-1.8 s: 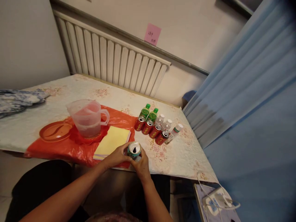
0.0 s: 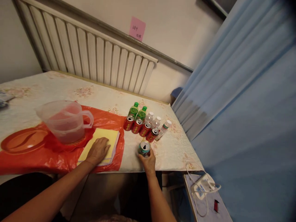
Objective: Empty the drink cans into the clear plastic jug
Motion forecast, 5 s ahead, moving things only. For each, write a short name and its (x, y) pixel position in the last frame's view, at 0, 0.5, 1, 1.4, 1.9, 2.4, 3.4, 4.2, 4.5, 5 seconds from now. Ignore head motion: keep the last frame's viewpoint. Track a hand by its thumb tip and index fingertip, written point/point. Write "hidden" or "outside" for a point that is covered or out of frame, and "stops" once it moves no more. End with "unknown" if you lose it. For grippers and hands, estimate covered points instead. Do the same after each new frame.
teal green drink can: (144, 149) (158, 147) (159, 144) stops
left hand: (109, 145)/(109, 143) (109, 145)/(108, 142) (108, 145)/(108, 142) (108, 145)/(108, 142) (108, 145)/(108, 143) (108, 145)/(108, 142) (103, 144)/(99, 134) stops
right hand: (139, 154)/(146, 145) (153, 149)/(158, 143) (155, 146)/(160, 141) (155, 145)/(159, 141) (155, 144)/(159, 140) (156, 144)/(161, 140) (129, 150)/(134, 137) stops

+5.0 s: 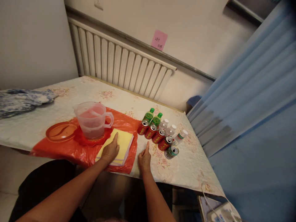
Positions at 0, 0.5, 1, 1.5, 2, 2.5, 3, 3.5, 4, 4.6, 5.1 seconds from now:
teal green drink can: (172, 152) (172, 152) (172, 152) (172, 152) (172, 151) (172, 152) (159, 150) (126, 113) (105, 104) (102, 107) (99, 107)
left hand: (117, 145)/(116, 134) (117, 145)/(116, 134) (117, 144)/(116, 134) (118, 144)/(117, 134) (119, 144)/(120, 141) (120, 144)/(120, 142) (119, 145)/(121, 143) (119, 147)/(122, 146) (117, 148)/(121, 148) stops
right hand: (143, 154)/(148, 142) (142, 154)/(148, 142) (142, 154)/(147, 142) (154, 161)/(157, 151) (170, 157)/(178, 151) (167, 154)/(173, 148) (154, 154)/(160, 146) (121, 119)/(127, 110) (109, 109)/(104, 97) (105, 105)/(97, 100) (98, 105)/(92, 102)

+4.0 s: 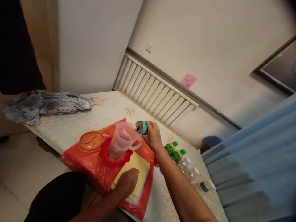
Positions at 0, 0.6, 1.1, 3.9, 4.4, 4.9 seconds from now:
teal green drink can: (142, 128) (138, 129) (137, 129) (119, 128) stops
right hand: (144, 133)/(144, 122) (143, 129)/(138, 122) (139, 128)/(135, 123) (141, 145)/(143, 142) (185, 198)/(190, 200) (181, 188)/(187, 188)

